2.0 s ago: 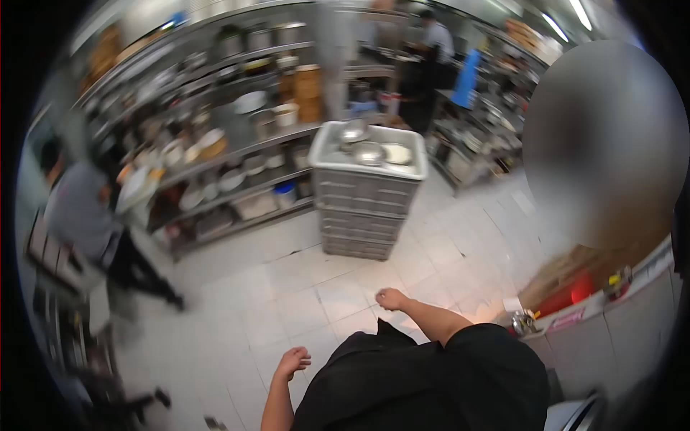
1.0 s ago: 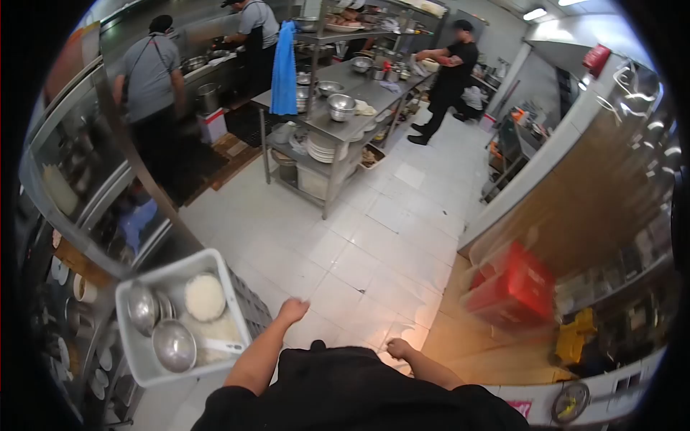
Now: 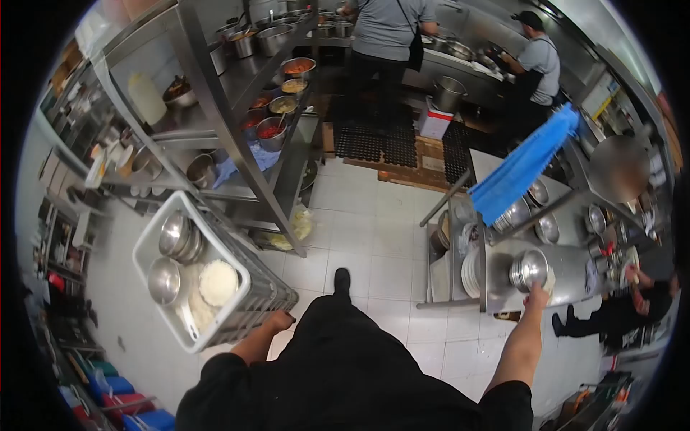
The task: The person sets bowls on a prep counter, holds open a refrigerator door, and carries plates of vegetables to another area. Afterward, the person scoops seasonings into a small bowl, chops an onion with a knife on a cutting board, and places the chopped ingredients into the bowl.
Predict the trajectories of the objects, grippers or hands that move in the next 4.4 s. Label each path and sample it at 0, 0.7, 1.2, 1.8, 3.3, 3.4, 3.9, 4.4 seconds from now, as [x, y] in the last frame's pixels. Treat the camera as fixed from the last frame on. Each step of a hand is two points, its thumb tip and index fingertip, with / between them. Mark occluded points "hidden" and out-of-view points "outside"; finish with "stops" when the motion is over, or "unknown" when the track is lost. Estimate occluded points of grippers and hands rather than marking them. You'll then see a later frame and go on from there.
small steel mixing bowl: [529, 269] [556, 267] [380, 153] [332, 54] [284, 12] [283, 12] [262, 16] [256, 19]
metal seasoning spoon: hidden hidden hidden hidden outside outside [302, 5] [302, 5]
portion of black beans: hidden hidden hidden hidden [288, 1] [285, 10] [267, 14] [262, 17]
left hand: [295, 318]/[291, 318] [338, 190]/[336, 191] [361, 135]/[360, 141] [318, 44]/[315, 45] [275, 3]/[270, 8] [274, 5]/[267, 9] [254, 6]/[247, 12] [247, 10]/[240, 15]
right hand: [536, 277]/[534, 286] [564, 266]/[567, 280] [398, 146]/[394, 150] [314, 5]/[313, 5] outside outside [276, 7]/[271, 8] [276, 13]/[277, 14]

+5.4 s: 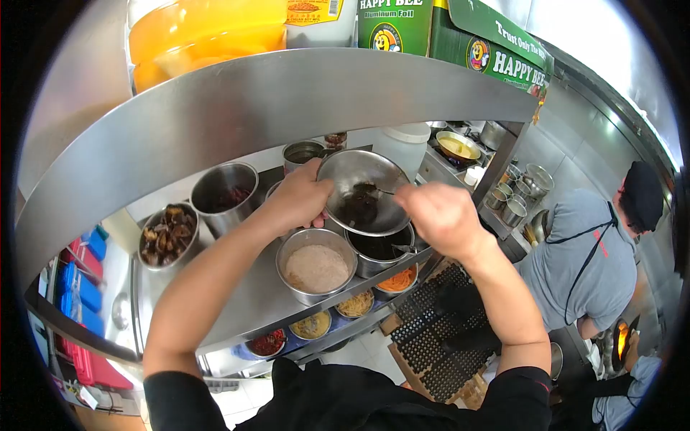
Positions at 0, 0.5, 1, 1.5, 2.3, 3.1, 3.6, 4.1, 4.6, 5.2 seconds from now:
small steel mixing bowl: [364, 192] [323, 235] [394, 340] [397, 314] [396, 311] [399, 311] [374, 299] [366, 213] [366, 212] [278, 365]
metal sauce spoon: [379, 191] [408, 194] [390, 237] [397, 241] hidden [389, 191] [388, 190] [395, 182] [404, 207] [405, 184]
portion of black beans: [357, 206] [314, 249] [382, 348] [388, 325] [391, 316] [391, 316] [365, 305] [358, 228] [361, 225] [286, 365]
left hand: [327, 182]/[328, 178] [276, 223]/[282, 205] [359, 336]/[356, 311] [357, 310]/[353, 302] [359, 311]/[362, 301] [361, 310]/[363, 298] [322, 289]/[330, 258] [327, 208]/[329, 194] [326, 210]/[324, 183] [228, 378]/[222, 323]
right hand: [406, 202]/[406, 195] [444, 183]/[442, 184] [395, 224]/[400, 228] [404, 222]/[405, 233] [442, 309]/[442, 303] [412, 175]/[412, 174] [406, 172]/[406, 180] [435, 181]/[435, 177] [443, 206]/[443, 203] [426, 169]/[428, 169]

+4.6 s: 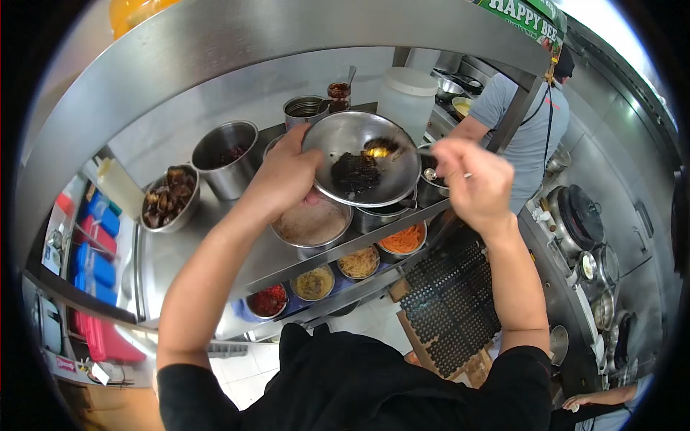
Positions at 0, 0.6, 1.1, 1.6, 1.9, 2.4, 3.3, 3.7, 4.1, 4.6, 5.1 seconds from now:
small steel mixing bowl: [360, 158] [257, 319] [265, 352] [238, 339] [239, 337] [233, 362] [180, 420] outside hidden hidden hidden
metal sauce spoon: [397, 150] [405, 133] [399, 159] hidden hidden hidden hidden hidden hidden hidden hidden
portion of black beans: [355, 172] [266, 319] [272, 356] [242, 340] [241, 338] [236, 362] [181, 422] outside hidden hidden hidden
handful of shredded ginger: hidden hidden hidden hidden hidden hidden [212, 350] [138, 422] outside hidden hidden
left hand: [315, 156]/[317, 130] [204, 329]/[206, 274] [234, 360]/[238, 333] [212, 345]/[217, 323] [211, 342]/[216, 320] [214, 379]/[210, 359] outside outside unknown
right hand: [440, 149]/[440, 146] [428, 117]/[431, 118] [406, 137]/[410, 133] [380, 318]/[382, 316] [352, 268]/[358, 261] [344, 251]/[349, 245] [207, 350]/[208, 344] [134, 421]/[136, 421] unknown

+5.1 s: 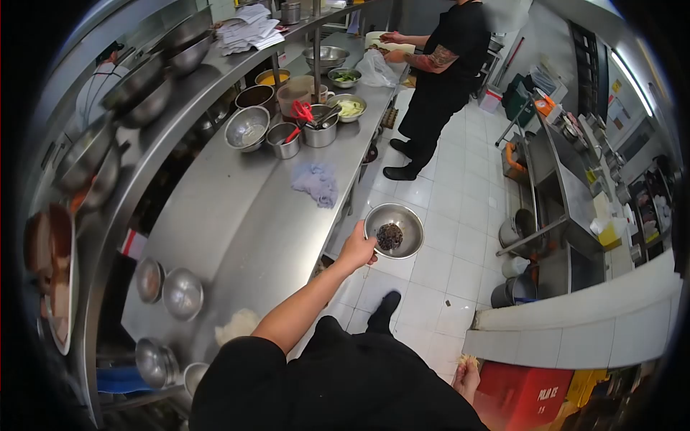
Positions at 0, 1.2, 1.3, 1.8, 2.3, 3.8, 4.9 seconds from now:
small steel mixing bowl: [392, 231] [388, 93] [386, 91] [381, 77] [377, 67] stops
portion of black beans: [389, 236] [387, 101] [385, 99] [379, 85] [376, 73] stops
handful of shredded ginger: [467, 362] [405, 68] [398, 62] [383, 33] [390, 36] [394, 38] hidden
black-handled chef's knife: hidden [389, 37] [389, 37] [389, 37] [389, 37] [403, 33] [401, 34]
left hand: [373, 238]/[368, 221] [385, 96]/[376, 94] [383, 93]/[374, 91] [379, 80]/[369, 79] [378, 68]/[369, 72] [396, 39]/[391, 35] [395, 37]/[394, 37]
right hand: [472, 355]/[470, 356] [407, 65]/[405, 68] [399, 59]/[398, 61] [382, 30]/[382, 32] [391, 35]/[389, 34] [410, 32]/[408, 33] [410, 34]/[409, 35]

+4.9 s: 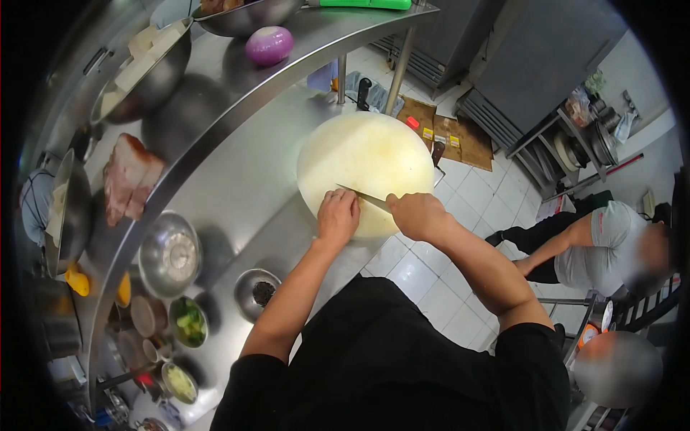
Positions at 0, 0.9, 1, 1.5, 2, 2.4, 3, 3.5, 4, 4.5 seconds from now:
handful of shredded ginger: hidden [353, 198] [353, 198] [353, 198] [353, 198] [353, 198] [357, 204] [293, 239] [259, 303] [259, 303]
black-handled chef's knife: [374, 201] [358, 209] [360, 209] [356, 216] [357, 221] [368, 177] [391, 194] [317, 245] [280, 293] [360, 194]
left hand: [355, 198]/[352, 197] [346, 208]/[345, 205] [346, 209]/[344, 207] [342, 217]/[341, 215] [338, 224]/[337, 217] [353, 224]/[332, 201] [349, 213]/[338, 194] [297, 256]/[279, 246] [270, 292]/[248, 282] [193, 314]/[176, 314]
right hand: [403, 212]/[403, 209] [389, 220]/[391, 216] [390, 222]/[391, 218] [384, 228]/[384, 223] [382, 222]/[380, 216] [395, 184]/[394, 181] [401, 199]/[405, 197] [322, 257]/[327, 256] [284, 301]/[286, 299] [381, 206]/[383, 202]

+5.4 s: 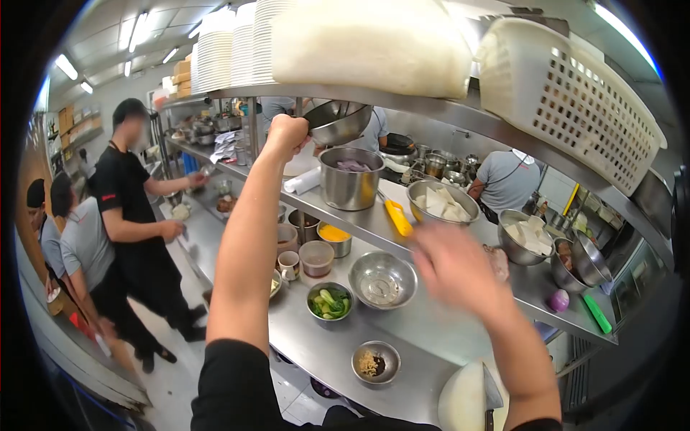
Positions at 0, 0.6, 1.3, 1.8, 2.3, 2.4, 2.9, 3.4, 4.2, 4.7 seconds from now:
steel bowl of green scallions: [336, 122] [313, 130] [323, 124] [354, 150] hidden hidden hidden hidden hidden hidden
handful of sliced red onion: hidden hidden [362, 162] [416, 179] [476, 394] [474, 395] [486, 402] stops
left hand: [304, 123]/[306, 129] [281, 138]/[282, 145] [296, 132]/[299, 136] [320, 138]/[316, 148] [439, 355]/[441, 341] [457, 398]/[463, 378] [488, 411]/[491, 384] [488, 400]/[490, 395] [486, 399]/[486, 398] [483, 400]/[484, 399]
right hand: [418, 255]/[420, 242] [352, 165]/[344, 166] [353, 155]/[352, 150] [411, 176]/[411, 172] [477, 398]/[479, 392] [475, 402]/[476, 393] [498, 413]/[506, 399] [513, 422]/[514, 418] [509, 423]/[509, 420] [509, 423]/[508, 420]

